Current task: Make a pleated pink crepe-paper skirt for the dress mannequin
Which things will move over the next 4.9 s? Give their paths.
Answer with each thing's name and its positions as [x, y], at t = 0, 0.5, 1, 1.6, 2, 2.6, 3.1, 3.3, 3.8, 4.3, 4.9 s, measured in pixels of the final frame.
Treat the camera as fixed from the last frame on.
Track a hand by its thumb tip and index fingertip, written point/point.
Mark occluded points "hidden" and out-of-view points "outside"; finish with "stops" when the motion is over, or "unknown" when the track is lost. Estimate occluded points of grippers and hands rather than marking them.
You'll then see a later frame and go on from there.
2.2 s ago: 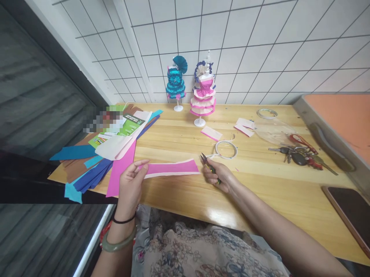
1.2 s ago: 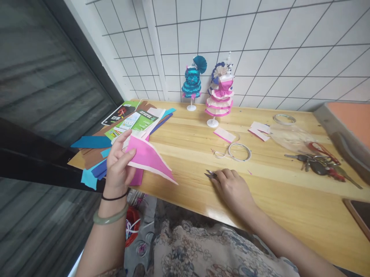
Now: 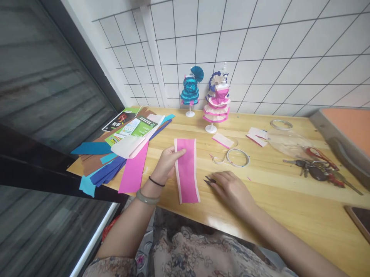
pink crepe-paper strip with pale edges: [187, 170] [189, 171] [193, 175] [205, 176] [210, 177] [212, 178] [211, 179] [210, 178] [205, 175] [209, 177] [209, 178]
yellow and black thread snips: [213, 181] [225, 180] [233, 156] [233, 156] [233, 157] [235, 158] [234, 159] [234, 160] [239, 162] [242, 162] [238, 161]
left hand: [188, 151]/[188, 149] [193, 151]/[193, 149] [206, 159]/[205, 160] [222, 163]/[223, 164] [229, 165]/[229, 166] [230, 166]/[232, 166] [228, 166]/[227, 170] [226, 167]/[226, 169] [218, 157]/[218, 161] [225, 161]/[226, 164] [224, 163]/[225, 167]
right hand: [212, 183]/[209, 179] [228, 178]/[221, 176] [232, 160]/[225, 157] [235, 158]/[231, 167] [237, 160]/[224, 161] [239, 161]/[227, 168] [238, 162]/[224, 163] [239, 164]/[224, 162] [243, 168]/[233, 161] [247, 165]/[237, 171] [243, 165]/[236, 173]

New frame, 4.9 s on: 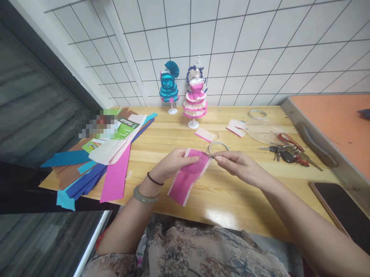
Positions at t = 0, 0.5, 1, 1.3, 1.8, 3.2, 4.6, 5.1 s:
pink crepe-paper strip with pale edges: [187, 176] [186, 175] [184, 158] [181, 150] [176, 167] [180, 177] [176, 165] [175, 165]
yellow and black thread snips: [214, 156] [226, 162] [235, 176] [243, 179] stops
left hand: [200, 159]/[202, 163] [193, 155]/[197, 156] [185, 138]/[189, 142] [170, 132]/[178, 131] [150, 161]/[150, 156] [175, 181]/[174, 177] [177, 169]/[181, 165] [178, 168]/[179, 161]
right hand: [216, 160]/[213, 168] [226, 164]/[221, 161] [226, 178]/[224, 165] [193, 179]/[188, 159] [197, 176]/[195, 165] [203, 173]/[203, 167] [199, 165]/[197, 157] [184, 182]/[190, 167]

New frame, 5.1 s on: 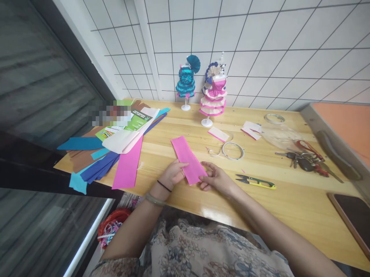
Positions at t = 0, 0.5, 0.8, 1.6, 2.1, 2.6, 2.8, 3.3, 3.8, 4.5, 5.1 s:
left hand: [191, 163]/[192, 156] [188, 162]/[193, 158] [184, 158]/[192, 157] [186, 162]/[190, 159] [168, 151]/[166, 145] [191, 183]/[194, 178] [188, 181]/[192, 180] [186, 180]/[190, 180] [185, 181]/[187, 180] [184, 182]/[185, 184] [182, 180]/[185, 181]
right hand: [197, 178]/[201, 164] [200, 184]/[196, 167] [199, 182]/[194, 175] [198, 181]/[194, 177] [198, 181]/[194, 178] [198, 179]/[194, 176] [199, 181]/[195, 174] [200, 178]/[195, 176] stops

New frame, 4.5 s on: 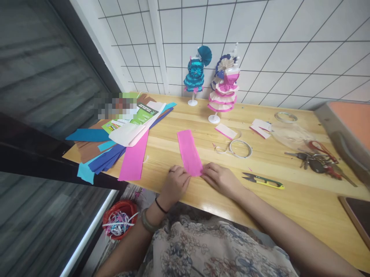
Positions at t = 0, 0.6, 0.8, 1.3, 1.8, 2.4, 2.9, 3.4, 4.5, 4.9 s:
left hand: [189, 177]/[190, 180] [187, 175]/[190, 176] [186, 176]/[188, 172] [185, 176]/[186, 179] [185, 176]/[184, 179] [187, 174]/[185, 178] [193, 174]/[186, 177] [189, 173]/[185, 178] [190, 171]/[182, 175] [196, 177]/[197, 169]
right hand: [204, 177]/[201, 174] [205, 174]/[200, 173] [205, 175]/[200, 174] [204, 172]/[201, 175] [204, 171]/[204, 174] [205, 171]/[207, 176] stops

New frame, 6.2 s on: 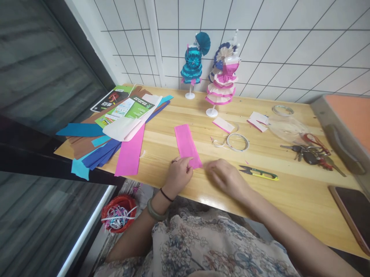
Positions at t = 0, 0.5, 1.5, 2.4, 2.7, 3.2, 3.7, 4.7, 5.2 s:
left hand: [189, 168]/[193, 159] [190, 168]/[193, 159] [187, 173]/[189, 161] [185, 171]/[191, 159] [184, 169]/[189, 158] [184, 169]/[191, 158] [181, 167]/[187, 157] [186, 180]/[190, 175] [187, 180]/[191, 175]
right hand: [211, 172]/[206, 170] [201, 185]/[194, 180] [199, 185]/[194, 180] [199, 185]/[194, 181] [199, 186]/[195, 181] [198, 185]/[194, 182] [198, 185]/[194, 181] [198, 186]/[193, 181] [205, 179]/[195, 176]

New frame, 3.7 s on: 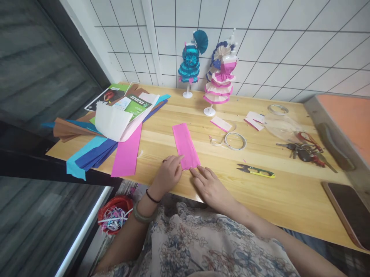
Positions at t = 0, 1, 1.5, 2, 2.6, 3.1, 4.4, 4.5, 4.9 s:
pink crepe-paper strip with pale edges: [186, 146] [186, 147] [186, 147] [186, 147] [185, 147] [186, 144] [216, 149] [219, 147] [224, 134]
left hand: [180, 166]/[185, 157] [185, 180]/[189, 174] [186, 180]/[190, 174] [184, 175]/[190, 172] [184, 172]/[188, 169] [184, 167]/[189, 166] [233, 118]/[227, 93] [237, 113]/[232, 85] [239, 109]/[236, 86]
right hand: [197, 184]/[193, 181] [196, 186]/[192, 181] [204, 179]/[194, 176] [205, 171]/[198, 167] [201, 166]/[198, 164] [203, 169]/[198, 163] [242, 114]/[242, 96] [248, 107]/[247, 90] [248, 100]/[251, 88]

